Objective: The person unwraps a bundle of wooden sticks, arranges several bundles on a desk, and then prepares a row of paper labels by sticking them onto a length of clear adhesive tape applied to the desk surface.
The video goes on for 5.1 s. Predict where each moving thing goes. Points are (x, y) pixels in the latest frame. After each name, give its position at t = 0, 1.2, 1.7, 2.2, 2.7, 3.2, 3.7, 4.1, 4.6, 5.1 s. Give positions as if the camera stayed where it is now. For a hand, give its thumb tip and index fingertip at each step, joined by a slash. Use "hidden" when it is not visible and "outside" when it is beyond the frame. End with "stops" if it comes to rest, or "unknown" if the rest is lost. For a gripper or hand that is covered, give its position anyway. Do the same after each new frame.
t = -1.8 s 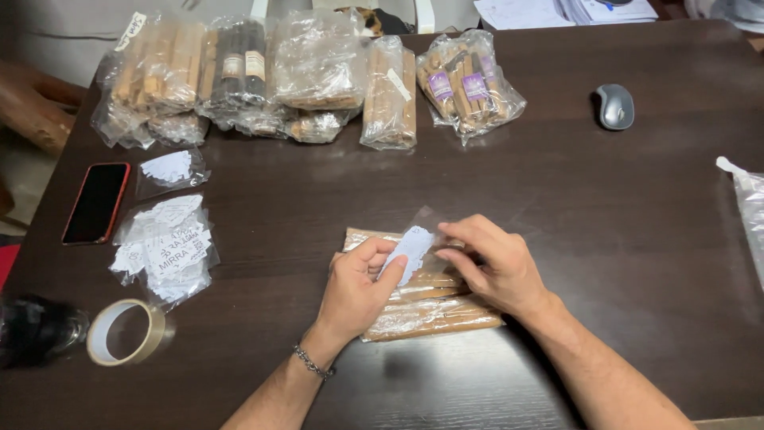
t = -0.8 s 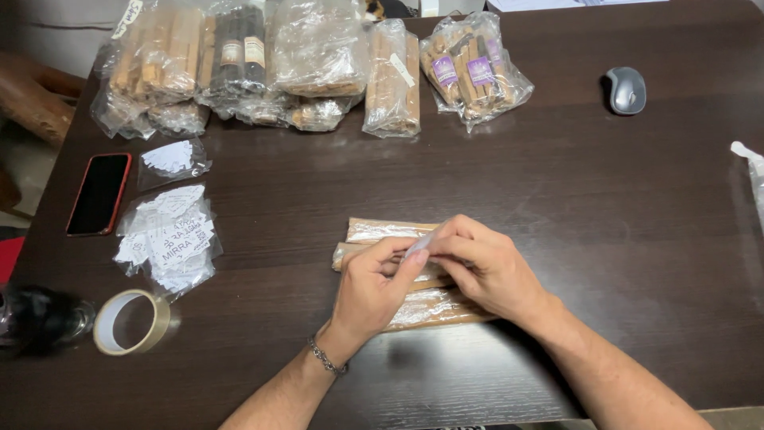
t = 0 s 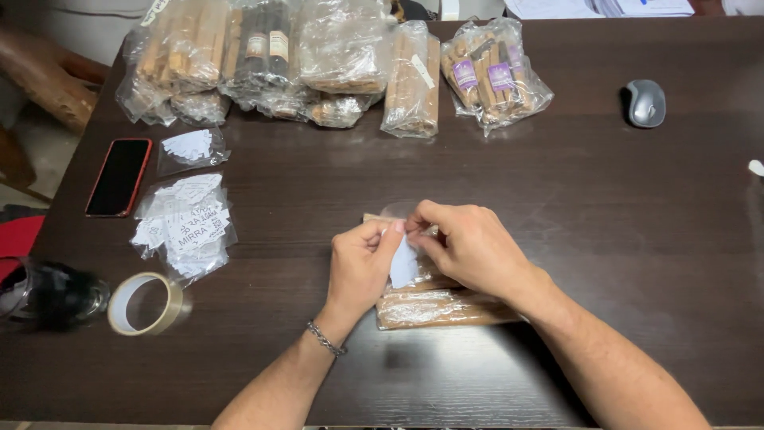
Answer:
small clear plastic bag: (403, 242) (412, 210) (407, 220) (406, 222) (378, 200) (384, 202) (392, 203) (383, 211) (389, 220) (389, 219)
bunch of white paper labels: (403, 260) (402, 218) (396, 219) (404, 237) (387, 211) (392, 214) (396, 215) (391, 216) (398, 222) (401, 224)
left hand: (399, 224)/(410, 236) (409, 236)/(414, 233) (402, 231)/(399, 248) (400, 235)/(399, 238) (392, 217)/(397, 218) (402, 229)/(401, 230) (400, 227)/(401, 238) (390, 226)/(397, 249) stops
right hand: (419, 242)/(418, 231) (421, 226)/(422, 213) (416, 225)/(429, 215) (419, 223)/(415, 218) (404, 226)/(401, 218) (409, 222)/(409, 225) (408, 220)/(413, 228) (402, 226)/(409, 234) (412, 222)/(416, 234) (413, 218)/(416, 229)

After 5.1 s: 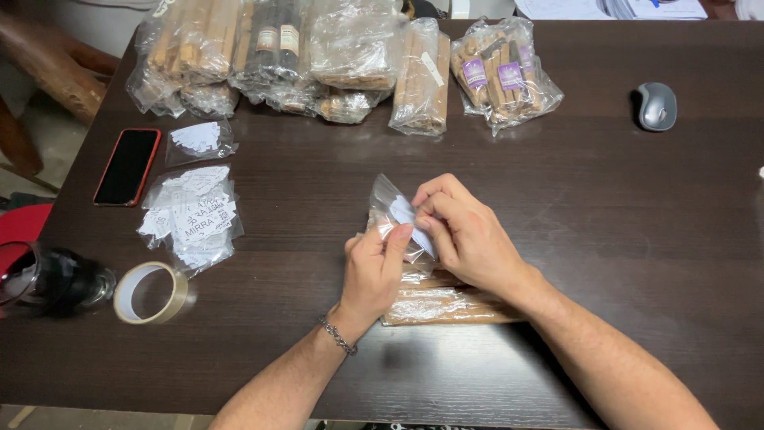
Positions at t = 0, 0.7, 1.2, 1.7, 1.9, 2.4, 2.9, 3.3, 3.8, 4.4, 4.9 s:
small clear plastic bag: (396, 216) (401, 207) (400, 219) (398, 219) (398, 218) (400, 213) (413, 208) (428, 215) (409, 206) (408, 200) (406, 195)
bunch of white paper labels: (408, 221) (411, 212) (416, 239) (416, 242) (417, 243) (411, 235) (413, 235) (410, 234) (403, 228) stops
left hand: (404, 227)/(405, 251) (410, 237)/(411, 251) (402, 234)/(407, 257) (396, 233)/(402, 263) (392, 232)/(399, 263) (373, 222)/(390, 255) (403, 222)/(400, 220) (399, 220)/(396, 215) (388, 215)/(387, 212) stops
right hand: (420, 215)/(423, 227) (412, 225)/(429, 231) (416, 231)/(429, 249) (425, 220)/(433, 249) (428, 216)/(435, 247) (457, 195)/(455, 230) (464, 180)/(468, 220) (469, 166)/(473, 195) (480, 173)/(486, 175) (446, 207)/(444, 202) (436, 224)/(435, 211)

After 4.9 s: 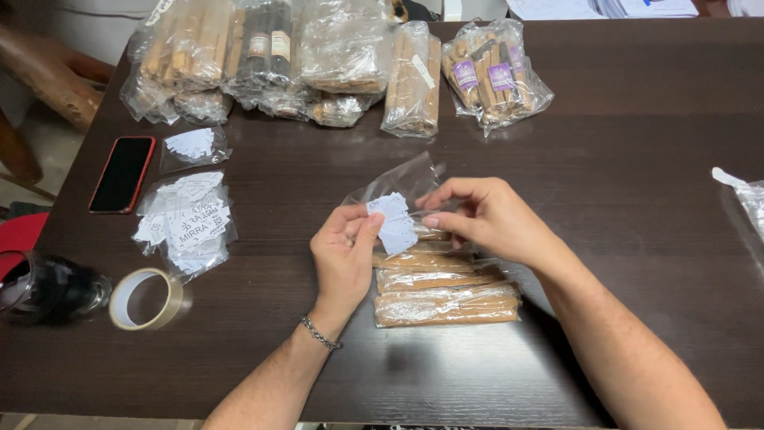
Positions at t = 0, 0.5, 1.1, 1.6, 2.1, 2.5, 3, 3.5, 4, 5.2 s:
small clear plastic bag: (396, 197) (401, 207) (371, 185) (312, 174) (287, 199) (282, 198) (291, 184) stops
bunch of white paper labels: (393, 223) (402, 225) (388, 200) (350, 180) (320, 214) (342, 203) (327, 226) (321, 241) (317, 228) (314, 226)
wrapped packet of wooden sticks: (424, 256) (424, 256) (424, 256) (424, 256) (424, 256) (424, 256) (424, 256) (424, 256) (424, 256) (403, 249)
wrapped packet of wooden sticks: (430, 232) (430, 232) (430, 232) (430, 232) (430, 232) (430, 232) (414, 230) (417, 229) (409, 210) (409, 210)
left hand: (382, 214)/(378, 209) (399, 226)/(389, 215) (382, 214)/(364, 193) (309, 195)/(291, 182) (280, 209)/(244, 176) (346, 224)/(336, 175) (302, 241)/(322, 201) (309, 236)/(322, 208) (308, 235)/(312, 213) (303, 217)/(292, 196)
right hand: (426, 225)/(425, 212) (415, 228)/(404, 224) (406, 226)/(393, 197) (366, 206)/(365, 181) (349, 231)/(346, 209) (428, 292)/(417, 233) (448, 258)/(441, 215) (358, 206)/(328, 180) (357, 204)/(334, 179) (412, 322)/(400, 281)

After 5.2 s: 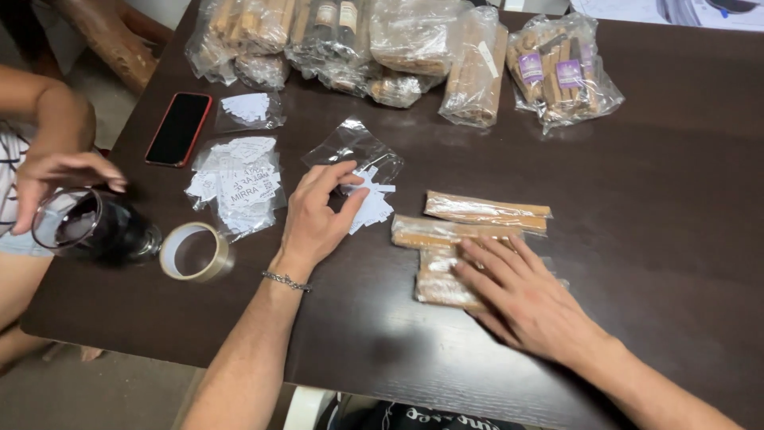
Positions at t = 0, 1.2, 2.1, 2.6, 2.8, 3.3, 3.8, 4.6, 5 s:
roll of clear adhesive tape: (196, 252) (196, 252) (422, 328) (481, 347) (485, 337) (488, 350) (485, 345) (490, 355) (480, 351)
wrapped packet of wooden sticks: (483, 294) (494, 244) stops
wrapped packet of wooden sticks: (475, 265) (489, 219) stops
wrapped packet of wooden sticks: (457, 236) (457, 193) stops
wrapped packet of wooden sticks: (495, 226) (507, 197) stops
left hand: (362, 192)/(355, 169) (341, 204)/(340, 187) (421, 376)/(413, 344) (473, 389)/(473, 379) (478, 416)/(481, 366) (495, 400)/(466, 407) (501, 398)/(487, 404) (499, 407)/(469, 412) (495, 401)/(502, 402)
right hand: (463, 309)/(456, 267) (489, 293)/(469, 263) (440, 414)/(437, 332) (513, 385)/(484, 305) (486, 388)/(498, 312) (534, 414)/(491, 308) (493, 418)/(493, 313) (529, 408)/(490, 315) (486, 414)/(490, 335)

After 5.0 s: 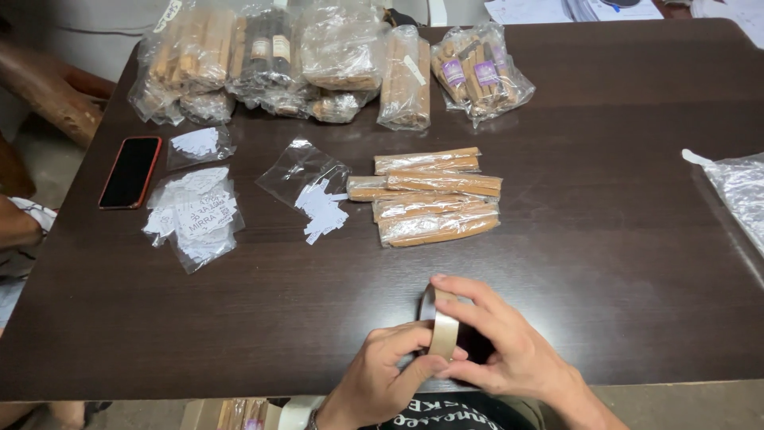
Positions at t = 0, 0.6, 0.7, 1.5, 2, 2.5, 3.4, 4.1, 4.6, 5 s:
roll of clear adhesive tape: (439, 324) (446, 323) (444, 323) (475, 352) (468, 348) (469, 353) (452, 311) (444, 176) (437, 198) (434, 207)
left hand: (448, 356)/(457, 359) (453, 363)/(421, 373) (453, 360)/(421, 372) (467, 377)/(456, 396) (452, 367)/(453, 388) (457, 374)/(451, 394) (456, 344)/(465, 339) (448, 207)/(438, 205) (439, 213)/(451, 216) (428, 210)/(436, 230)
right hand: (444, 372)/(437, 301) (461, 346)/(448, 303) (463, 346)/(451, 315) (474, 296)/(471, 308) (471, 298)/(456, 293) (466, 300)/(453, 293) (467, 314)/(463, 297) (456, 199)/(459, 141) (434, 241)/(444, 169) (430, 246)/(435, 174)

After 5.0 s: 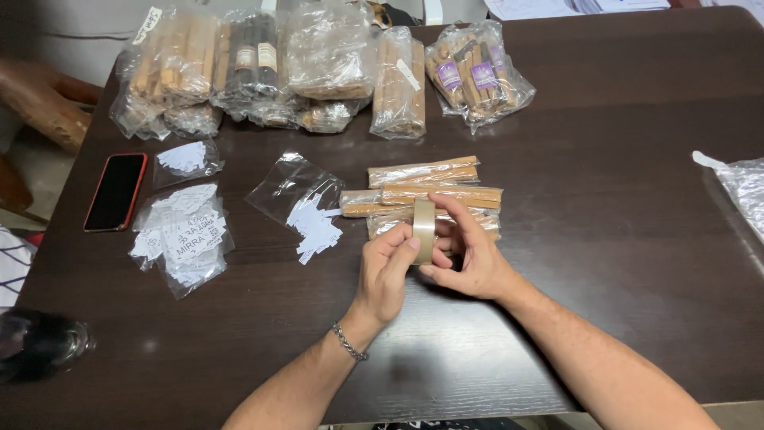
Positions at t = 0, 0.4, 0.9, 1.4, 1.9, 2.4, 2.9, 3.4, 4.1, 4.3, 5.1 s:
roll of clear adhesive tape: (424, 232) (426, 231) (428, 232) (426, 230) (427, 229) (426, 231) (442, 228) (445, 232) stops
left hand: (418, 236)/(427, 256) (430, 243)/(441, 256) (431, 240)/(439, 261) (422, 234)/(437, 253) (426, 237)/(437, 255) (428, 231)/(439, 255) (428, 230)/(431, 222) (424, 227)/(427, 224) (424, 233)/(426, 222) (422, 233)/(425, 227) (422, 236)/(422, 229)
right hand: (423, 268)/(426, 193) (427, 268)/(430, 189) (428, 269)/(431, 191) (428, 266)/(430, 189) (429, 267)/(430, 191) (428, 266)/(431, 196) (441, 260)/(432, 188) (436, 262)/(432, 195) stops

